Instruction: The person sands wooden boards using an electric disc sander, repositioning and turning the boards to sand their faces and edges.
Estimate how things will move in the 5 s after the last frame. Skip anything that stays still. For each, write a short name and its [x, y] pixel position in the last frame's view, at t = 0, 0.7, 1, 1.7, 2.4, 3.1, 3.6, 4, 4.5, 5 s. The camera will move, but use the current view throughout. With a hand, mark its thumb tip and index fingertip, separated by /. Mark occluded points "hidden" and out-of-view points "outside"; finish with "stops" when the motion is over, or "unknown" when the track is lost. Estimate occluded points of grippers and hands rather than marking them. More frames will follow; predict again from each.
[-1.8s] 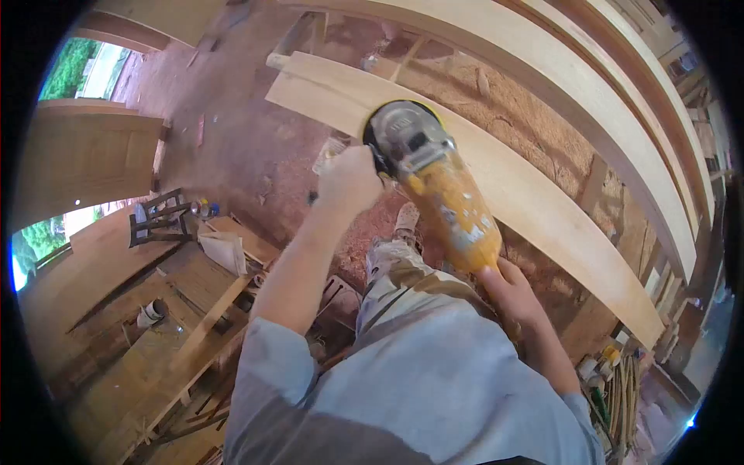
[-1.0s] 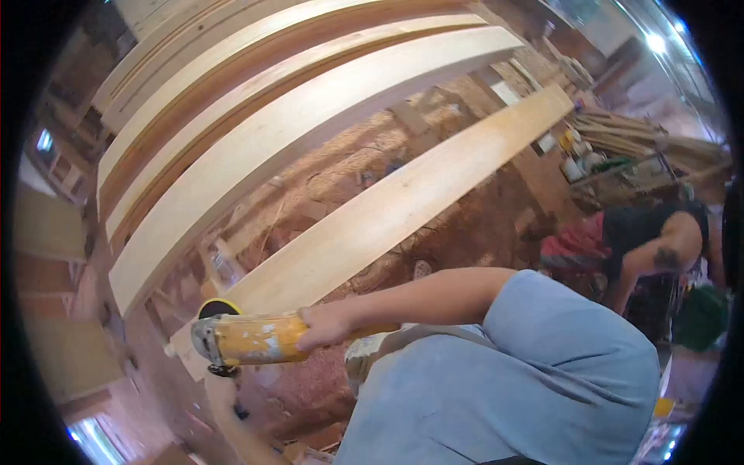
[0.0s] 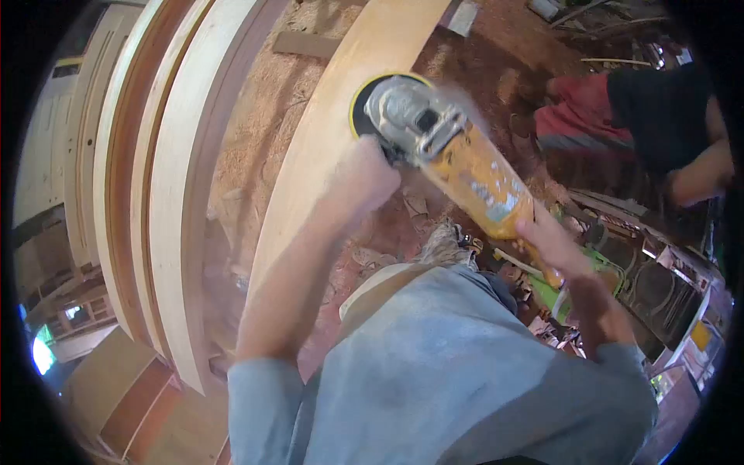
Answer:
yellow electric disc sander: [453, 157] [451, 149] [392, 225] [298, 342] [354, 247] [501, 29] [475, 36] [460, 70] [299, 210] [412, 88]
left hand: [389, 163]/[381, 159] [376, 133]/[375, 126] [345, 234]/[344, 221] [289, 354]/[287, 352] [310, 260]/[308, 257] [449, 1]/outside [399, 29]/[389, 31] [396, 96]/[378, 95] [278, 255]/[272, 254] [361, 130]/[352, 127]
right hand: [515, 218]/[508, 192] [492, 207]/[481, 204] [436, 277]/[439, 255] [339, 381]/[343, 331] [410, 308]/[429, 267] [540, 62]/[527, 77] [540, 78]/[525, 95] [561, 102]/[533, 94] [382, 207]/[391, 153] [524, 110]/[504, 81]

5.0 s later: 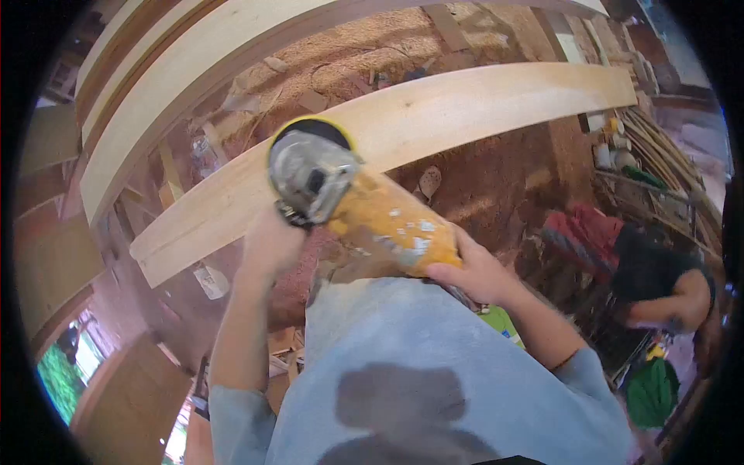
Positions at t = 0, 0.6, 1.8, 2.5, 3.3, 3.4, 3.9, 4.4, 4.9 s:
yellow electric disc sander: [360, 206] [555, 147] [257, 225] [161, 263] [371, 147] [418, 131] [476, 122] [484, 119] [470, 122]
left hand: [308, 220]/[305, 210] [520, 138]/[508, 135] [226, 258]/[222, 256] [144, 289]/[143, 290] [320, 175]/[318, 172] [358, 157]/[352, 155] [426, 118]/[422, 116] [444, 88]/[440, 80] [431, 89]/[424, 82]
right hand: [429, 267]/[440, 225] [588, 205]/[573, 191] [327, 244]/[315, 209] [172, 278]/[187, 267] [461, 189]/[444, 166] [506, 174]/[483, 156] [542, 181]/[526, 158] [513, 186]/[502, 179] [493, 189]/[481, 189]

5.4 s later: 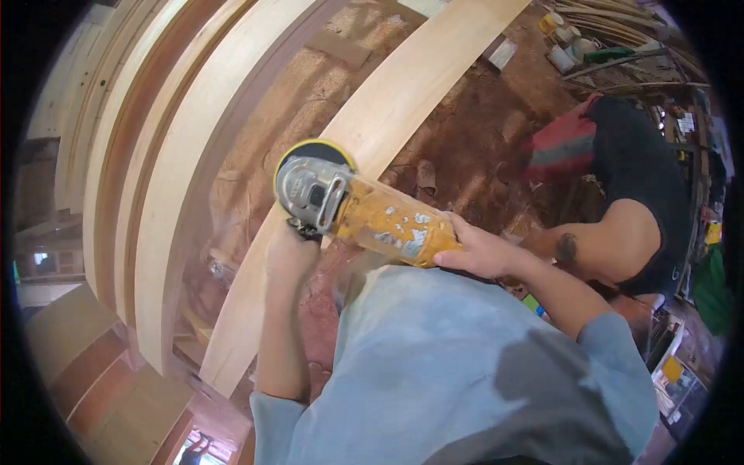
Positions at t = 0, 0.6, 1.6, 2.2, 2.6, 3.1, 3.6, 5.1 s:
yellow electric disc sander: [360, 213] [369, 205] [400, 174] [390, 148] [375, 179] [375, 186] [367, 174] [325, 264]
long pale wooden board: [349, 142] [349, 142] [311, 224] [299, 270] stops
left hand: [308, 231]/[305, 226] [239, 233]/[238, 226] [256, 246]/[260, 250] [253, 182]/[265, 179] [312, 234]/[315, 236] [327, 247]/[328, 251] [300, 203]/[289, 200] [279, 273]/[276, 276]
right hand: [437, 255]/[435, 214] [430, 258]/[447, 219] [419, 218]/[421, 228] [437, 201]/[440, 179] [436, 203]/[438, 179] [457, 196]/[445, 166] [416, 226]/[426, 191] [365, 303]/[370, 274]

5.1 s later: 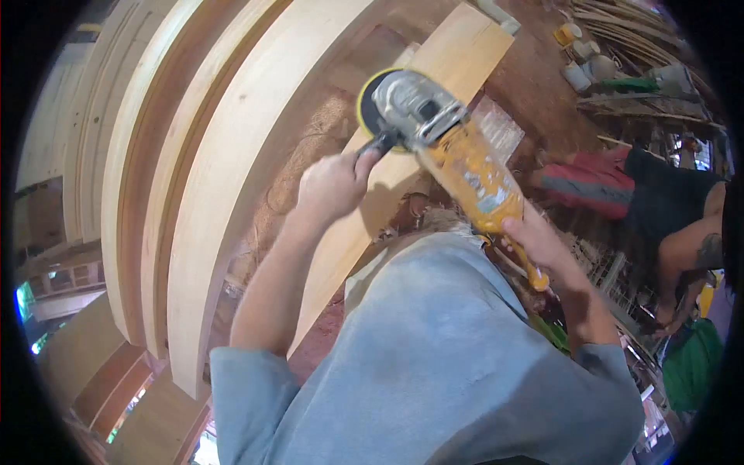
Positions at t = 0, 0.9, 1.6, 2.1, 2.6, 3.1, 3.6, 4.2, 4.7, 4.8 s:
yellow electric disc sander: [453, 151] [342, 302] [497, 126] [538, 80] [467, 186] [539, 100] [545, 116] [481, 199] [445, 230] [451, 222]
left hand: [373, 152]/[351, 171] [315, 325]/[309, 319] [436, 95]/[422, 95] [484, 46]/[471, 41] [424, 203]/[415, 198] [492, 81]/[480, 81] [492, 91]/[481, 78] [433, 216]/[426, 213] [412, 256]/[406, 257] [416, 243]/[410, 243]
right hand: [503, 215]/[497, 187] [408, 335]/[411, 284] [540, 197]/[532, 171] [579, 130]/[564, 125] [544, 231]/[532, 188] [584, 161]/[575, 140] [579, 174]/[570, 159] [543, 245]/[533, 207] [512, 243]/[498, 210] [520, 240]/[505, 210]

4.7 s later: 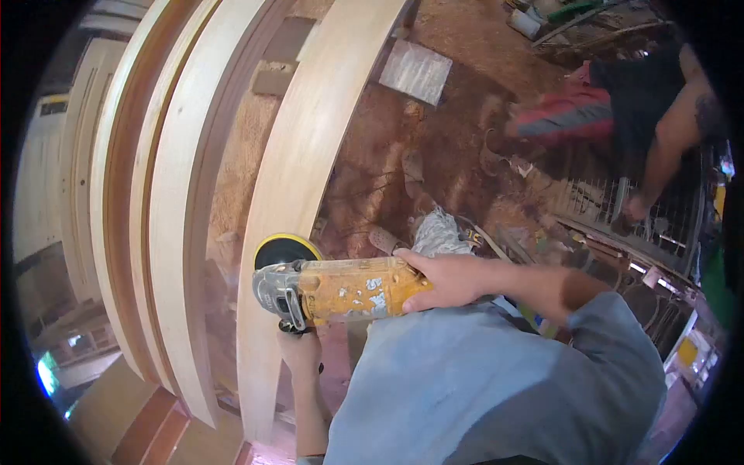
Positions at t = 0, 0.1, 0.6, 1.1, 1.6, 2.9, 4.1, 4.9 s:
yellow electric disc sander: [331, 289] [329, 285] [304, 281] [327, 329] [300, 347] [272, 400] [433, 154] [346, 282]
left hand: [309, 317]/[307, 316] [302, 309]/[300, 306] [230, 273]/[223, 264] [221, 277]/[217, 251] [240, 334]/[235, 318] [279, 410]/[277, 406] [326, 120]/[317, 111] [315, 355]/[317, 347]
right hand: [411, 306]/[402, 248] [414, 310]/[409, 249] [402, 401]/[435, 317] [384, 418]/[404, 368] [364, 407]/[373, 367] [298, 427]/[284, 372] [487, 255]/[481, 241] [484, 311]/[464, 238]

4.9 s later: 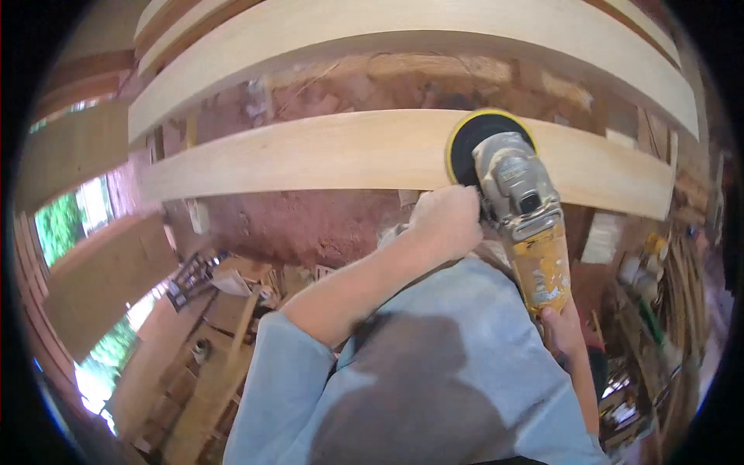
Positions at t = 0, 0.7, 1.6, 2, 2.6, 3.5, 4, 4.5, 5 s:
yellow electric disc sander: [529, 227] [313, 194] [606, 254] [635, 260] [564, 227] [690, 243] [685, 237] [577, 208] [568, 238]
left hand: [469, 219]/[465, 214] [278, 201]/[269, 200] [585, 251]/[572, 237] [614, 251]/[605, 239] [518, 212]/[503, 204] [691, 192]/[686, 184] [677, 191]/[675, 180] [532, 195]/[526, 179] [526, 223]/[521, 211]
right hand: [543, 306]/[547, 276] [362, 251]/[394, 197] [611, 332]/[618, 294] [631, 333]/[630, 299] [597, 307]/[601, 267] [684, 284]/[674, 275] [684, 284]/[673, 275] [603, 286]/[606, 254] [589, 317]/[594, 281]

